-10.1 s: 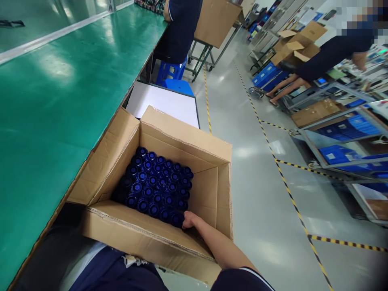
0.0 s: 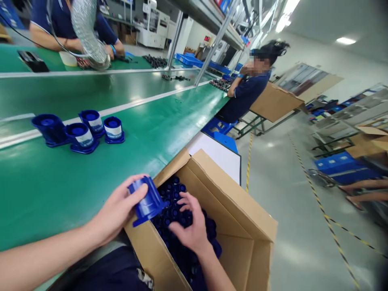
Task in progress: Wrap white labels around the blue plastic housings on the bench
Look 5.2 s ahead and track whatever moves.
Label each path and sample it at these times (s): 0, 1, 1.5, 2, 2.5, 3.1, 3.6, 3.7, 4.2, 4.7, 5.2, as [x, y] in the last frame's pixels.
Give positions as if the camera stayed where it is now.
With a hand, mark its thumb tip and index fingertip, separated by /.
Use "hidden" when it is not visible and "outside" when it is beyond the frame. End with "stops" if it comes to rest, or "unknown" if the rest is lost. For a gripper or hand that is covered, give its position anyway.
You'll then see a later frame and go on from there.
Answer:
blue plastic housing: [147, 200] [225, 230] [216, 236] hidden hidden hidden hidden hidden hidden hidden hidden
pair of labelled blue housings: [103, 126] [103, 126] [103, 126] [103, 126] [103, 126] [103, 131] [170, 187] [179, 194] hidden hidden hidden
labelled blue plastic housing: [82, 137] [82, 137] [82, 137] [82, 137] [82, 137] [70, 148] [89, 152] stops
left hand: [148, 182]/[150, 179] [150, 190]/[151, 176] [151, 190]/[151, 175] [149, 195]/[153, 181] [84, 159]/[79, 140] [71, 153]/[65, 154] [92, 157]/[86, 154] [93, 157]/[88, 154] stops
right hand: [172, 221]/[186, 194] [222, 229]/[227, 233] [209, 240]/[213, 237] [203, 222]/[208, 222] [149, 168]/[145, 162] [103, 133]/[107, 130] unknown

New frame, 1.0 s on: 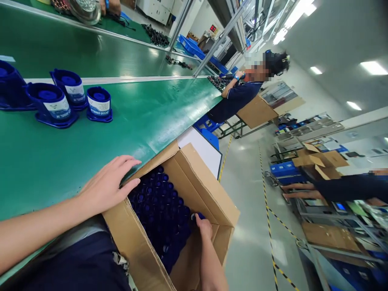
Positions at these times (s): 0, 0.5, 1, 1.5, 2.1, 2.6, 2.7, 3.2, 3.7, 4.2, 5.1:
blue plastic housing: [199, 217] [190, 222] hidden hidden hidden hidden hidden hidden hidden hidden hidden
pair of labelled blue housings: [85, 97] [85, 97] [85, 97] [85, 97] [87, 103] [156, 177] [164, 184] hidden hidden hidden hidden
labelled blue plastic housing: [53, 105] [53, 105] [53, 105] [53, 105] [36, 117] [66, 127] stops
left hand: [139, 179]/[141, 164] [140, 179]/[141, 164] [136, 185]/[143, 170] [57, 134]/[52, 109] [38, 123]/[28, 124] [69, 133]/[62, 129] [71, 134]/[64, 129] stops
right hand: [197, 217]/[201, 220] [184, 226]/[187, 223] [182, 211]/[186, 210] [140, 155]/[136, 149] [86, 106]/[93, 103] unknown

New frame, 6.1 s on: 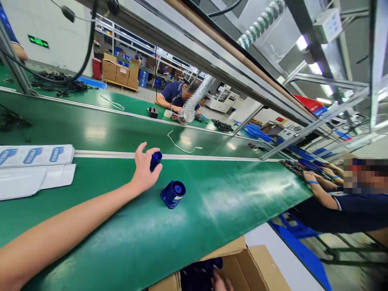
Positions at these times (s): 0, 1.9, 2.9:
labelled blue plastic housing: [173, 194] [165, 190] [180, 223]
blue plastic housing: [155, 160] [194, 265] hidden
left hand: [159, 167]/[159, 154] [165, 201]/[168, 167] [180, 242]/[186, 217]
right hand: [222, 257]/[223, 257] [192, 262]/[195, 263] [200, 263]/[201, 265]

